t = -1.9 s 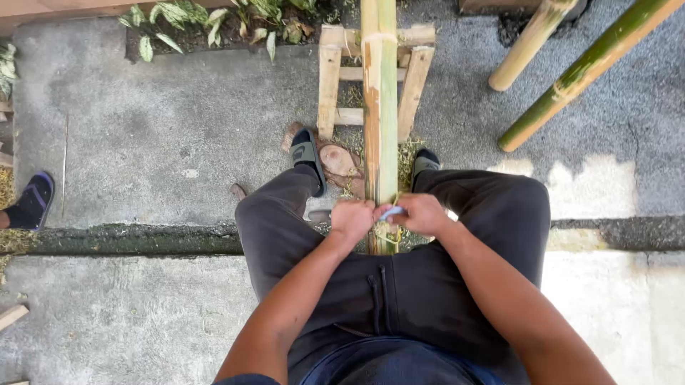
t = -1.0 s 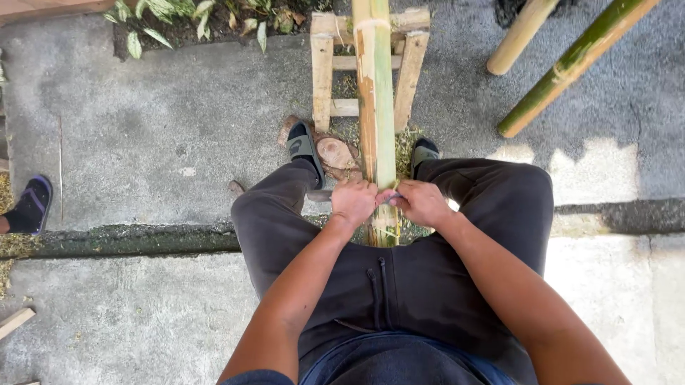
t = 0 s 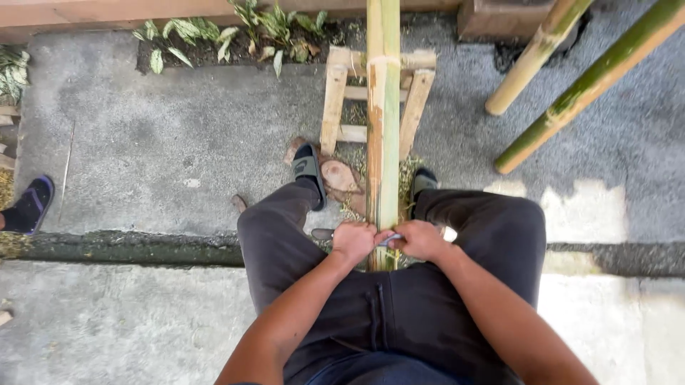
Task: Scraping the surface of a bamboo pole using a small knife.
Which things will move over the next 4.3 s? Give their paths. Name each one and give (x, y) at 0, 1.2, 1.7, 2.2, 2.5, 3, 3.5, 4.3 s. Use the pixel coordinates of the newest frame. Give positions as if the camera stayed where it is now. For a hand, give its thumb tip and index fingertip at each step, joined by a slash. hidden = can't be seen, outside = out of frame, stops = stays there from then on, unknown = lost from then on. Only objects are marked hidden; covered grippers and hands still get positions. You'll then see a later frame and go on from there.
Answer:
small knife with dark wooden handle: (379, 238) (362, 91) (367, 106) (368, 110) (369, 112) (371, 116) (373, 136) (377, 174)
left hand: (390, 233)/(368, 237) (367, 71)/(357, 90) (369, 87)/(362, 107) (370, 91)/(363, 111) (373, 94)/(365, 117) (373, 97)/(365, 119) (374, 117)/(366, 139) (378, 158)/(370, 176)
right hand: (390, 244)/(396, 237) (375, 95)/(386, 88) (380, 109)/(391, 103) (382, 113)/(394, 108) (384, 115)/(395, 111) (383, 119)/(395, 115) (385, 140)/(398, 135) (389, 178)/(400, 174)

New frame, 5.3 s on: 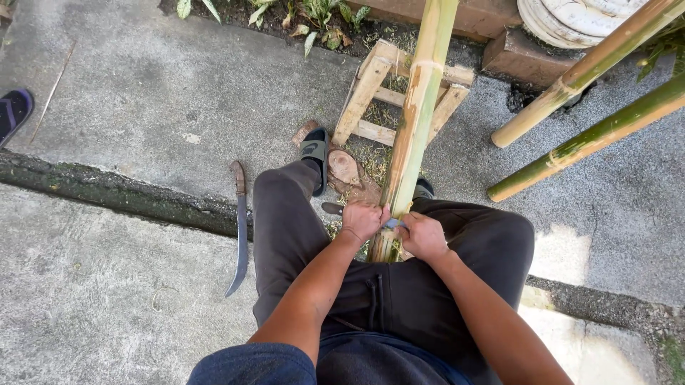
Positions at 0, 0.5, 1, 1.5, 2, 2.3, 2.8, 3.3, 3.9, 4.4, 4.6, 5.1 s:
small knife with dark wooden handle: (383, 221) (388, 198) (401, 115) (401, 109) (399, 128) (392, 161) (381, 213) (391, 178) (390, 183) (382, 216) (380, 224) (391, 166)
left hand: (387, 207)/(375, 219) (397, 181)/(381, 194) (410, 102)/(390, 119) (410, 94)/(393, 110) (406, 112)/(389, 132) (398, 145)/(384, 163) (385, 197)/(372, 209) (398, 163)/(384, 175) (396, 168)/(383, 182) (386, 201)/(375, 213) (385, 209)/(373, 221) (398, 150)/(384, 164)
right hand: (397, 228)/(403, 225) (401, 205)/(410, 201) (412, 120)/(424, 117) (413, 115)/(424, 113) (411, 134)/(422, 132) (404, 167)/(414, 162) (393, 219)/(403, 217) (403, 185)/(414, 182) (403, 191)/(414, 190) (395, 224)/(406, 222) (394, 232)/(405, 230) (403, 172)/(416, 170)

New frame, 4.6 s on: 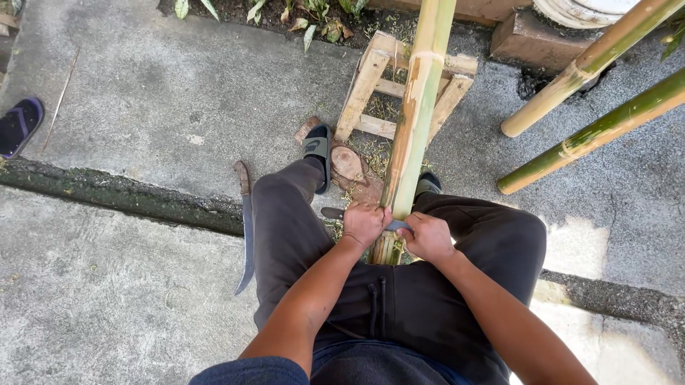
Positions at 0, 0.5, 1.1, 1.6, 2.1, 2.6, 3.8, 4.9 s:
small knife with dark wooden handle: (384, 224) (393, 164) (399, 113) (385, 188) (384, 212) hidden (410, 99) (409, 115)
left hand: (389, 209)/(378, 220) (400, 148)/(386, 163) (403, 98)/(390, 113) (390, 173)/(375, 187) (398, 204)/(382, 197) (448, 164)/(420, 165) (424, 97)/(404, 101) (425, 116)/(405, 118)
right hand: (398, 231)/(409, 229) (406, 170)/(418, 168) (410, 119)/(420, 116) (397, 196)/(404, 192) (390, 229)/(403, 230) (438, 188)/(448, 188) (425, 101)/(439, 98) (430, 118)/(442, 116)

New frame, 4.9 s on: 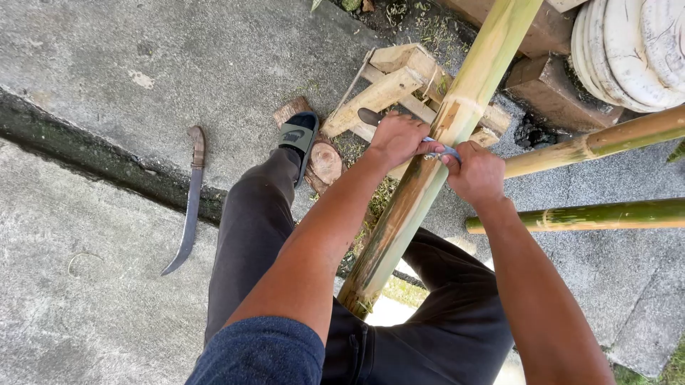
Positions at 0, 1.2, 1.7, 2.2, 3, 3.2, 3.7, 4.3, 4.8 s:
small knife with dark wooden handle: (424, 142) (420, 161) (395, 197) (430, 148) (426, 160) (426, 165) (420, 181) (406, 208) (389, 233)
left hand: (441, 152)/(417, 141) (435, 169)/(410, 157) (405, 201)/(386, 192) (442, 133)/(417, 152) (439, 143)/(419, 159) (437, 148)/(416, 162) (431, 162)/(408, 179) (414, 187)/(397, 201) (396, 214)/(382, 224)
right hand: (445, 155)/(459, 157) (441, 174)/(454, 174) (414, 210)/(425, 210) (444, 156)/(460, 161) (440, 168)/(454, 173) (438, 172)/(453, 178) (431, 187)/(446, 194) (417, 213)/(430, 219) (400, 240)/(413, 246)

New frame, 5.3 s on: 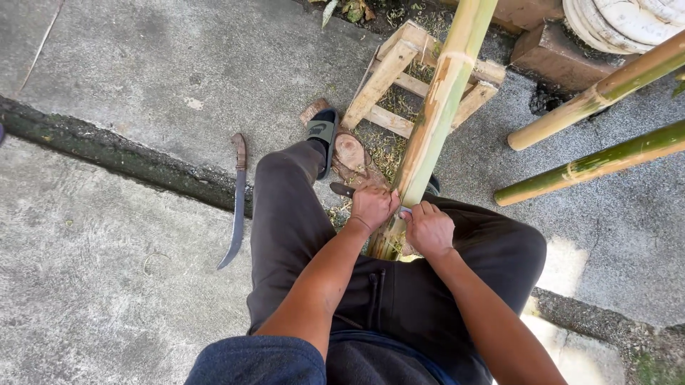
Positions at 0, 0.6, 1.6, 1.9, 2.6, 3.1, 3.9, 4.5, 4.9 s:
small knife with dark wooden handle: (393, 207) (385, 215) (425, 94) (422, 93) (418, 133) (404, 176) (394, 200) (424, 98) (423, 111)
left hand: (396, 192)/(385, 203) (390, 200)/(377, 211) (435, 78)/(415, 95) (431, 75)/(417, 90) (421, 115)/(409, 132) (409, 159)/(397, 172) (397, 183)/(384, 199) (434, 82)/(418, 98) (428, 95)/(414, 110)
right hand: (403, 213)/(414, 216) (397, 222)/(408, 225) (434, 101)/(450, 101) (432, 100)/(448, 98) (427, 140)/(441, 139) (414, 184)/(428, 184) (404, 211)/(418, 207) (435, 105)/(446, 104) (431, 118)/(445, 117)

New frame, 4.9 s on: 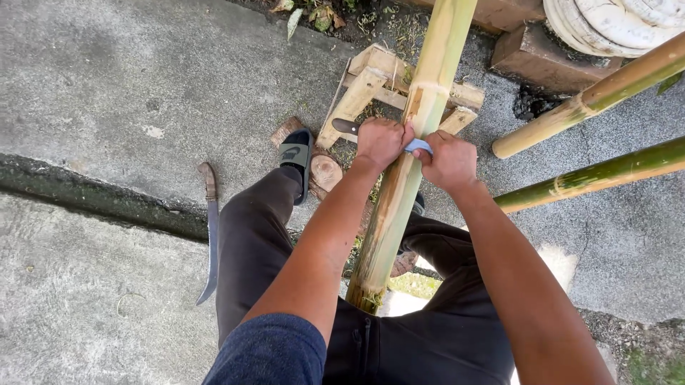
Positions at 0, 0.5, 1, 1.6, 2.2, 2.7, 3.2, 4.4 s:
small knife with dark wooden handle: (405, 142) (395, 188) (390, 212) (374, 265) (380, 229) (369, 257) (383, 212) (367, 236)
left hand: (409, 124)/(396, 139) (399, 170)/(387, 187) (393, 195)/(382, 209) (378, 245)/(367, 255) (384, 211)/(372, 221) (372, 240)/(361, 252) (387, 194)/(373, 204) (367, 224)/(355, 233)
right hand: (414, 151)/(429, 150) (405, 196)/(418, 194) (400, 222)/(412, 219) (386, 272)/(397, 269) (392, 239)/(402, 236) (379, 270)/(392, 268) (393, 223)/(405, 223) (377, 245)/(387, 244)

